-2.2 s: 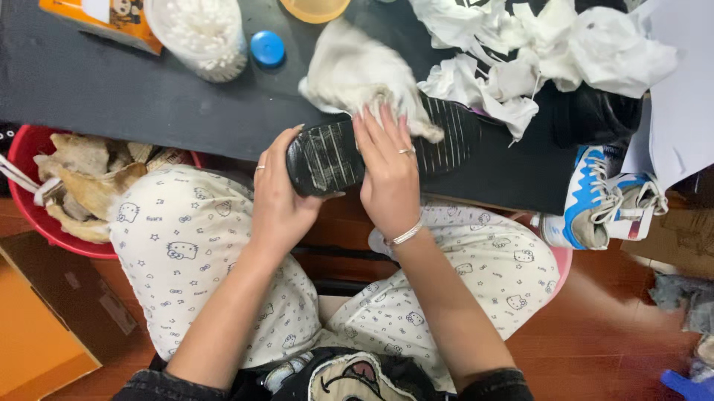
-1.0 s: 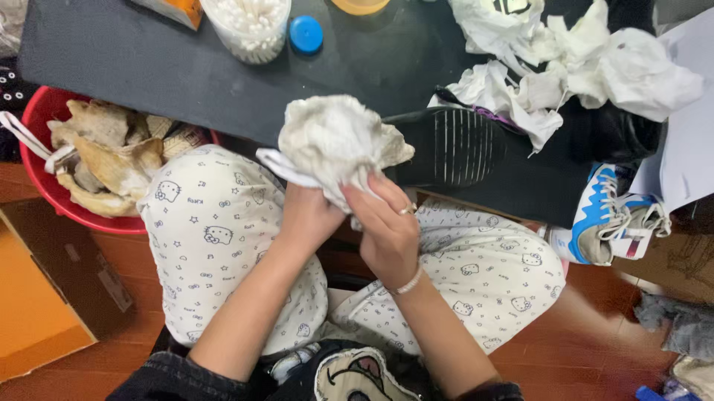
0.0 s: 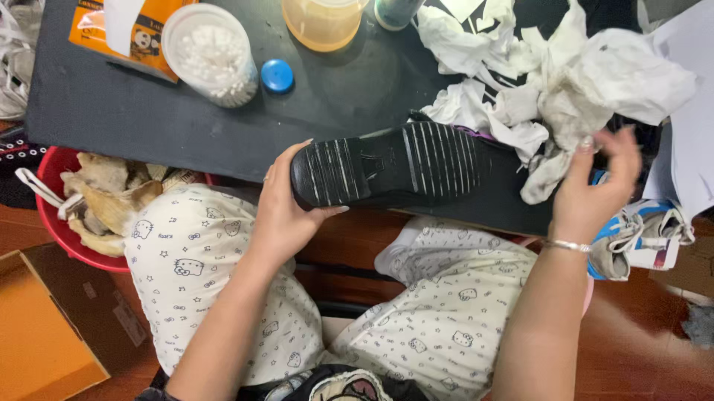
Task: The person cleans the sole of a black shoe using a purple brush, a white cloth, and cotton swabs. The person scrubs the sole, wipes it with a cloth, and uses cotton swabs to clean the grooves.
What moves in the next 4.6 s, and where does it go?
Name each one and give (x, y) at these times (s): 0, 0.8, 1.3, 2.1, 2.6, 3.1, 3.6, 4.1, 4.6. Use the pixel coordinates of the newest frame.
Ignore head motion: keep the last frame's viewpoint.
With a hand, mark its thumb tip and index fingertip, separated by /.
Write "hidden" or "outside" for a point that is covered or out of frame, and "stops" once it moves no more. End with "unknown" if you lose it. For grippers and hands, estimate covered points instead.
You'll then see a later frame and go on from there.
black shoe with grooved sole: (393, 165) (454, 156) stops
clear tub of cotton swabs: (211, 56) (211, 56) (270, 87) (387, 118) (395, 136) (339, 86) (256, 34) (243, 35) (243, 35)
white cotton swab: hidden hidden hidden hidden hidden (502, 131) (496, 125) (434, 153) (356, 182)
left hand: (342, 208)/(308, 140) (259, 137)/(267, 26) (285, 134)/(243, 24) (382, 173)/(345, 48) (391, 186)/(378, 65) (348, 106)/(290, 28) (282, 59)/(225, 17) (377, 163)/(342, 126) (364, 168)/(360, 197)
right hand: (584, 147)/(597, 142) (435, 174)/(438, 151) (420, 177)/(427, 150) (403, 165)/(414, 154) (407, 166)/(416, 166) (542, 130)/(551, 133) (538, 127)/(541, 122) (471, 140)/(469, 135) (413, 169)/(401, 177)

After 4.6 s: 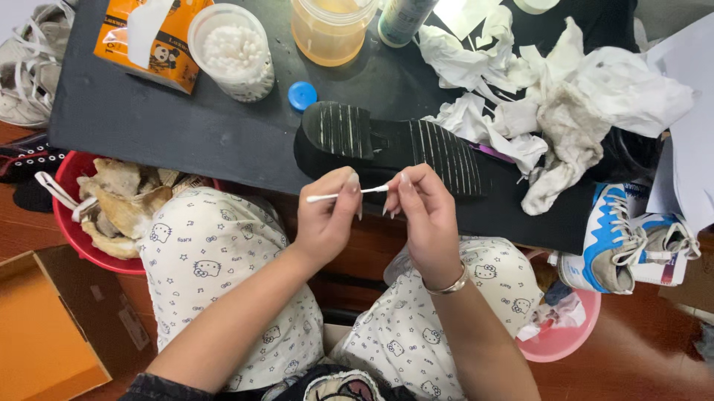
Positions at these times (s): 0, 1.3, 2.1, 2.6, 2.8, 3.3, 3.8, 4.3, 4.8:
white cotton swab: (348, 193) (348, 189) (326, 191) (361, 218) (371, 210) (456, 177) (435, 186) (409, 206) (407, 211)
left hand: (355, 179)/(352, 207) (354, 172)/(344, 223) (349, 186)/(337, 216) (379, 245)/(358, 250) (380, 234)/(369, 232) (348, 185)/(288, 94) (355, 185)/(321, 121) (362, 186)/(326, 134) (358, 172)/(335, 137)
right hand: (404, 180)/(392, 188) (374, 211)/(369, 228) (359, 208)/(361, 218) (364, 226)/(351, 203) (373, 219)/(369, 210) (475, 165)/(460, 170) (451, 178)/(439, 182) (414, 201)/(405, 201) (409, 207)/(404, 206)

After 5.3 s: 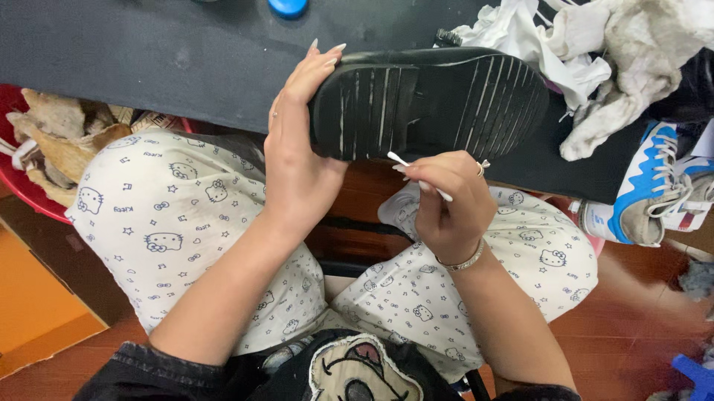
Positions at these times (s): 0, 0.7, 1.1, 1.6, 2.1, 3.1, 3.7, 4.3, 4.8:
white cotton swab: (421, 177) (434, 122) (448, 96) (459, 106) (436, 115) (424, 161) (392, 156) (404, 94) (443, 91)
right hand: (419, 169)/(415, 169) (443, 112)/(429, 111) (457, 93)/(444, 84) (476, 107)/(454, 98) (443, 110)/(427, 107) (419, 161)/(419, 152) (400, 171)/(401, 159) (415, 106)/(419, 96) (445, 86)/(445, 73)

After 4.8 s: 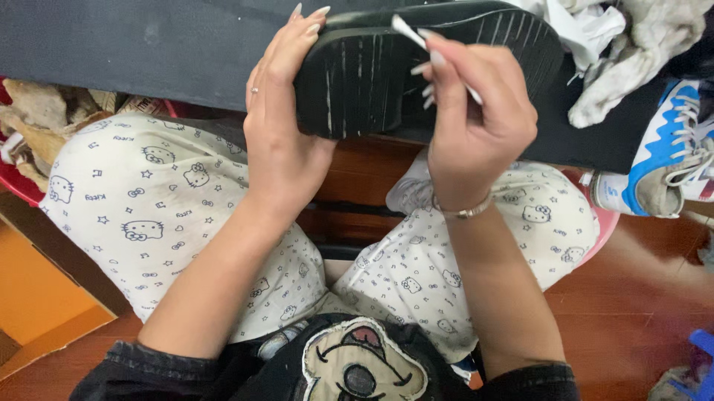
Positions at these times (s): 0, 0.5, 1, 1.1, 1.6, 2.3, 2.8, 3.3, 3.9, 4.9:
black shoe with grooved sole: (424, 69) (428, 69) (425, 61) (423, 62) (423, 62) (428, 62) (424, 66) (423, 65) (428, 65) (387, 69)
white cotton swab: (435, 58) (416, 127) (375, 125) (373, 133) (372, 91) (367, 62) (354, 109) (361, 147) (349, 109) (463, 103)
left hand: (339, 98)/(312, 43) (346, 96)/(305, 36) (345, 99)/(302, 34) (346, 99)/(303, 34) (345, 98)/(302, 36) (339, 95)/(308, 38) (342, 96)/(303, 40) (346, 97)/(303, 40) (346, 94)/(303, 36) (310, 86)/(257, 33)
right hand: (437, 53)/(437, 37) (415, 122)/(413, 112) (388, 139)/(382, 131) (386, 145)/(380, 142) (388, 102)/(385, 94) (382, 79)/(382, 65) (366, 127)/(365, 119) (378, 158)/(377, 155) (369, 105)/(365, 103) (466, 97)/(464, 86)

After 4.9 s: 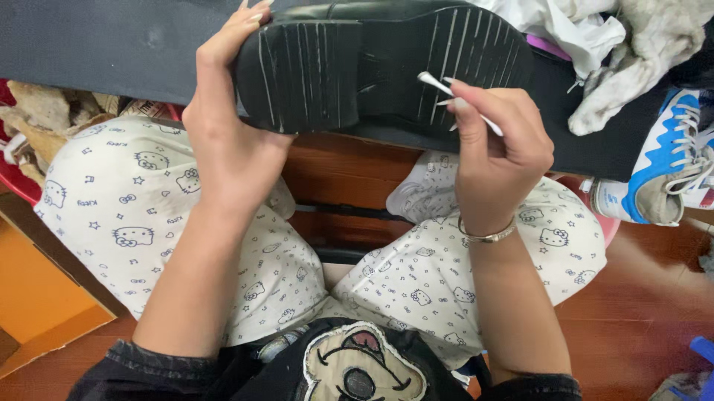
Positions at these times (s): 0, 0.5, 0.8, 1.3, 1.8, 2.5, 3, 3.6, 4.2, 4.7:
black shoe with grooved sole: (382, 69) (384, 73) (382, 75) (385, 78) (382, 77) (381, 81) (382, 80) (377, 75) (362, 73) (371, 76)
white cotton swab: (460, 102) (374, 109) (400, 99) (425, 88) (377, 64) (379, 66) (375, 65) (368, 114) (451, 74) (436, 41)
left hand: (306, 87)/(251, 34) (308, 88)/(256, 37) (310, 92)/(258, 41) (311, 97)/(256, 47) (318, 99)/(259, 52) (312, 96)/(259, 53) (314, 105)/(256, 53) (304, 102)/(249, 46) (276, 97)/(233, 39) (285, 92)/(240, 40)
right hand: (462, 97)/(460, 86) (389, 114)/(385, 103) (414, 103)/(414, 94) (441, 91)/(442, 86) (389, 65)/(393, 56) (392, 70)/(399, 61) (386, 66)/(393, 56) (384, 122)/(383, 106) (463, 82)/(469, 75) (450, 62)/(450, 49)

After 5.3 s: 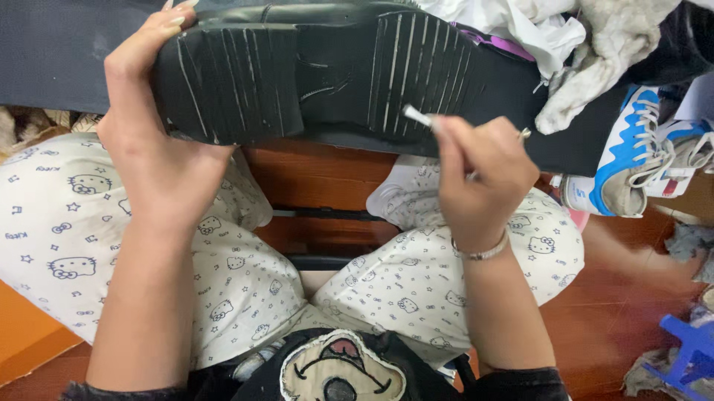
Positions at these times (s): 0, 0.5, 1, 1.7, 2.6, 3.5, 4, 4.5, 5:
white cotton swab: (422, 118) (408, 29) (394, 130) (430, 35) (415, 143) (427, 25) (415, 131) (453, 122) (459, 40)
left hand: (235, 104)/(173, 41) (229, 101)/(170, 49) (224, 109)/(169, 43) (241, 110)/(179, 49) (232, 106)/(177, 39) (229, 103)/(172, 39) (247, 109)/(163, 34) (259, 130)/(156, 11) (260, 131)/(169, 25)
right hand: (441, 122)/(438, 118) (425, 45)/(426, 33) (408, 142)/(405, 133) (450, 49)/(455, 37) (430, 149)/(435, 144) (438, 44)/(441, 27) (431, 151)/(425, 136) (470, 129)/(474, 120) (466, 33)/(469, 17)

